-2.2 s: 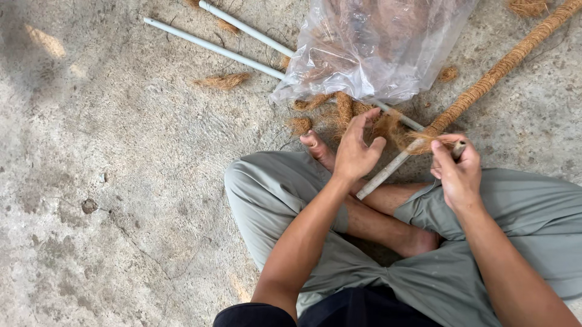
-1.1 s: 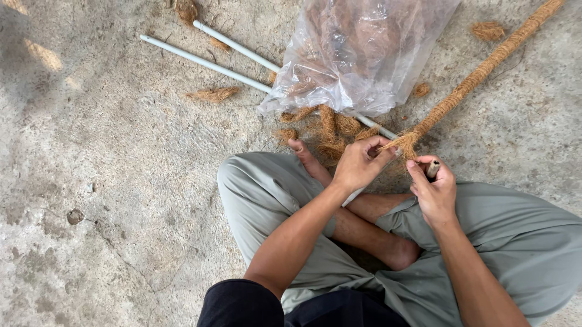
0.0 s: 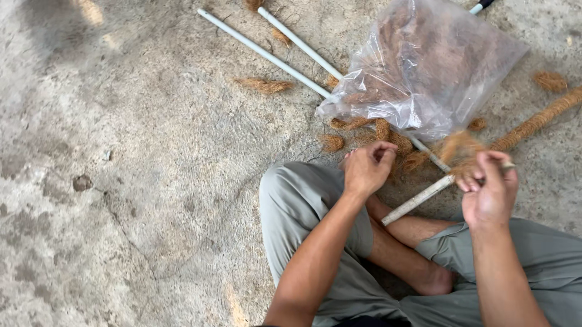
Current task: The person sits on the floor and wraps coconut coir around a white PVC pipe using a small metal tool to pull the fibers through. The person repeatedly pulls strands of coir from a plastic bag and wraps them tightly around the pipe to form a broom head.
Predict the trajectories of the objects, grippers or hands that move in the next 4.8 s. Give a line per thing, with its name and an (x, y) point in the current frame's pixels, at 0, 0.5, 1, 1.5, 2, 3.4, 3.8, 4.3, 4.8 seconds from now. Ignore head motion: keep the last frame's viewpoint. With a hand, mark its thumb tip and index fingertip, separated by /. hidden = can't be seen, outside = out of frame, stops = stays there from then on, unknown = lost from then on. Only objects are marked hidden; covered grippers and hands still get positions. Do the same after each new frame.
small metal tube tool: (506, 166) (401, 154) (410, 125) (422, 124) (450, 160) (468, 184) (456, 176) (463, 172) (484, 156)
twisted clump of coir: hidden hidden hidden (404, 126) (414, 138) (426, 152) (424, 156) (415, 150) (423, 151)
left hand: (390, 152)/(394, 149) (380, 133)/(370, 119) (376, 136)/(369, 114) (395, 141)/(382, 95) (413, 140)/(386, 100) (425, 173)/(427, 139) (404, 171)/(427, 144) (407, 161)/(408, 143) (409, 165)/(415, 149)
right hand: (484, 155)/(487, 163) (397, 165)/(403, 153) (402, 133)/(416, 120) (408, 133)/(414, 125) (420, 159)/(430, 145) (440, 177)/(442, 165) (423, 168)/(441, 160) (427, 160)/(434, 154) (449, 150)/(453, 147)

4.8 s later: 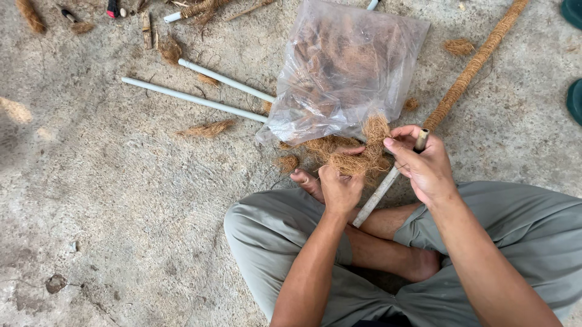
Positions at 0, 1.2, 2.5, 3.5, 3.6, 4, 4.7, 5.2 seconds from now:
small metal tube tool: (421, 140) (400, 160) (421, 156) (426, 158) (423, 160) (402, 177) (353, 119) (353, 136)
clear plastic bag of coir: (346, 73) (349, 55) (332, 53) (341, 59) (338, 64) (353, 71) (337, 70) (327, 70)
left hand: (362, 166)/(362, 150) (338, 133)/(338, 121) (344, 75)/(335, 44) (324, 113)/(312, 96) (324, 126)/(316, 116) (323, 142)/(319, 129) (318, 136)/(315, 122) (320, 136)/(320, 124)
right hand: (389, 144)/(393, 139) (383, 167)/(393, 158) (401, 158)/(405, 159) (409, 160)/(410, 158) (406, 163)/(409, 161) (384, 181)/(386, 174) (345, 125)/(345, 98) (350, 143)/(341, 119)

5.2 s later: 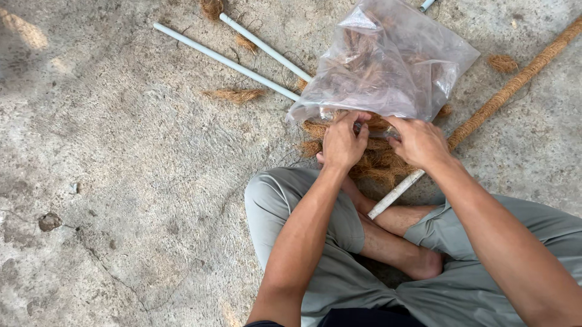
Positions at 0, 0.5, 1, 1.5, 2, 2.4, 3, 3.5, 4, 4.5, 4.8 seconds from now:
small metal tube tool: (393, 134) (427, 111) (421, 128) (411, 126) (405, 125) (417, 119) (400, 141) (391, 176) (482, 141) (476, 164) (427, 157)
clear plastic bag of coir: (387, 64) (394, 65) (402, 64) stops
large fluffy wad of coir: (380, 110) (383, 110) (384, 113) (377, 118) (377, 121) (379, 124) (371, 120) (350, 130) (393, 119) (383, 152) (384, 160)
left hand: (364, 127)/(366, 116) (368, 125)/(365, 124) (379, 124)/(374, 124) (372, 128)/(366, 118) (374, 124)/(370, 127) (368, 119)/(361, 127) (346, 112)/(351, 117) (312, 107)/(318, 110) (301, 107)/(306, 100) (368, 148)/(371, 146) (376, 152)/(380, 148)
right hand: (389, 139)/(384, 115) (401, 114)/(404, 110) (393, 133)/(397, 122) (388, 137)/(397, 122) (382, 127)/(390, 125) (394, 120)/(401, 127) (380, 133)/(385, 143) (373, 164)/(379, 171) (463, 129)/(466, 131) (441, 164)/(445, 154) (402, 172)/(401, 158)

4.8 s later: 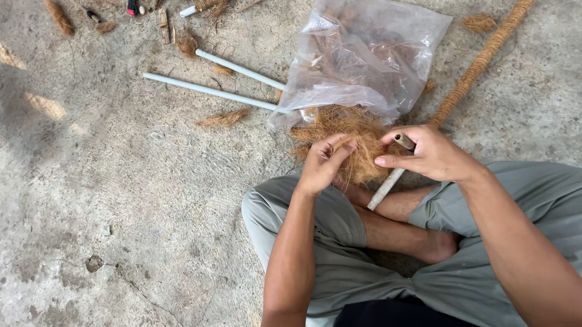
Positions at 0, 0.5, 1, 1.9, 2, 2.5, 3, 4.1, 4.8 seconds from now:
small metal tube tool: (405, 142) (404, 132) (413, 112) (394, 126) (404, 122) (409, 122) (404, 130) (392, 147) (393, 133)
large fluffy wad of coir: (362, 153) (364, 147) (369, 152) (361, 142) (367, 138) (380, 133) (371, 138) (368, 165) (374, 162)
left hand: (352, 147)/(357, 141) (349, 143)/(352, 120) (357, 145)/(355, 142) (345, 124)/(341, 108) (348, 127)/(347, 114) (355, 135)/(355, 127) (356, 132)/(355, 124) (373, 142)/(382, 124) (365, 147)/(378, 124)
right hand: (379, 163)/(381, 148) (388, 148)/(387, 131) (389, 130)/(392, 126) (363, 133)/(365, 131) (375, 126)/(378, 125) (380, 126)/(384, 131) (380, 129)/(393, 141) (370, 157)/(376, 155) (375, 141)/(379, 143)

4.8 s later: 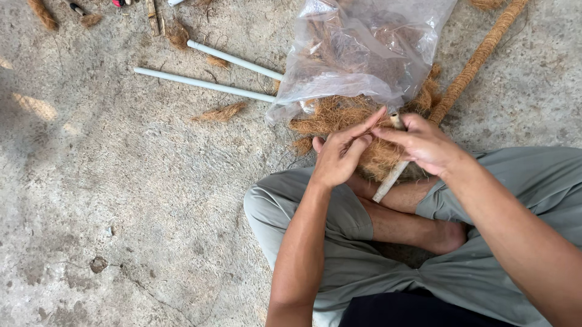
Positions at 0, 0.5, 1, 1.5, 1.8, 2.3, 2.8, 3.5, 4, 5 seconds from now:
small metal tube tool: (397, 121) (401, 130) (410, 122) (414, 126) (467, 128) (411, 136) (413, 138) (401, 146) (400, 148) (462, 139)
large fluffy wad of coir: (378, 153) (381, 156) (380, 154) (380, 163) (360, 128) (379, 126) (378, 132) (369, 137) (360, 133) (352, 128)
left hand: (368, 138)/(381, 113) (370, 127)/(374, 105) (369, 133)/(366, 143) (377, 144)/(380, 144) (334, 112)/(336, 123) (364, 133)/(365, 126) (372, 135)/(381, 130) (370, 134)/(373, 128) (364, 127)/(377, 121) (337, 119)/(340, 106)
right hand: (378, 130)/(382, 131) (377, 141)/(381, 142) (382, 130)/(380, 123) (383, 137)/(380, 134) (432, 120)/(433, 112) (386, 132)/(393, 148) (386, 145)/(389, 145) (372, 166)/(370, 156) (373, 157)/(381, 165) (432, 139)/(428, 135)

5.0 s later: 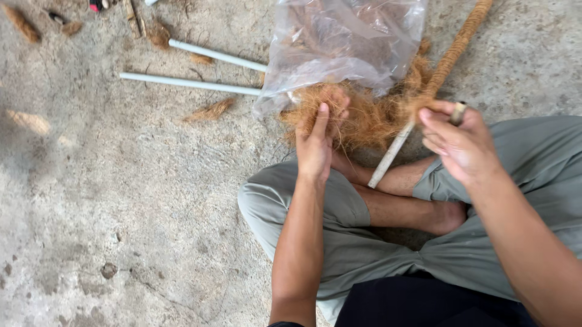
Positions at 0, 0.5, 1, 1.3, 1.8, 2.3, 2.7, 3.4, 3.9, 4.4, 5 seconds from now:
small metal tube tool: (457, 113) (395, 108) (401, 117) (401, 122) (399, 125) (411, 126) (419, 128) (404, 131) (418, 129) (399, 139) (442, 129)
large fluffy wad of coir: (341, 114) (349, 111) (360, 124) (365, 133) (384, 143) (395, 146) (397, 146) (390, 162) (407, 157) (390, 162) (371, 112)
left hand: (324, 106)/(327, 92) (343, 121)/(336, 111) (366, 121)/(352, 89) (371, 126)/(370, 111) (374, 141)/(397, 104) (407, 178)/(408, 101) (395, 135)/(391, 133) (409, 138)/(413, 110) (417, 161)/(415, 106) (392, 154)/(388, 138) (353, 123)/(347, 117)
right hand: (425, 116)/(421, 112) (360, 119)/(368, 118) (374, 124)/(373, 125) (374, 133)/(378, 132) (379, 139)/(371, 131) (386, 141)/(375, 132) (390, 144)/(380, 133) (384, 143)/(370, 137) (396, 139)/(380, 131) (374, 157)/(374, 152) (416, 141)/(397, 111)

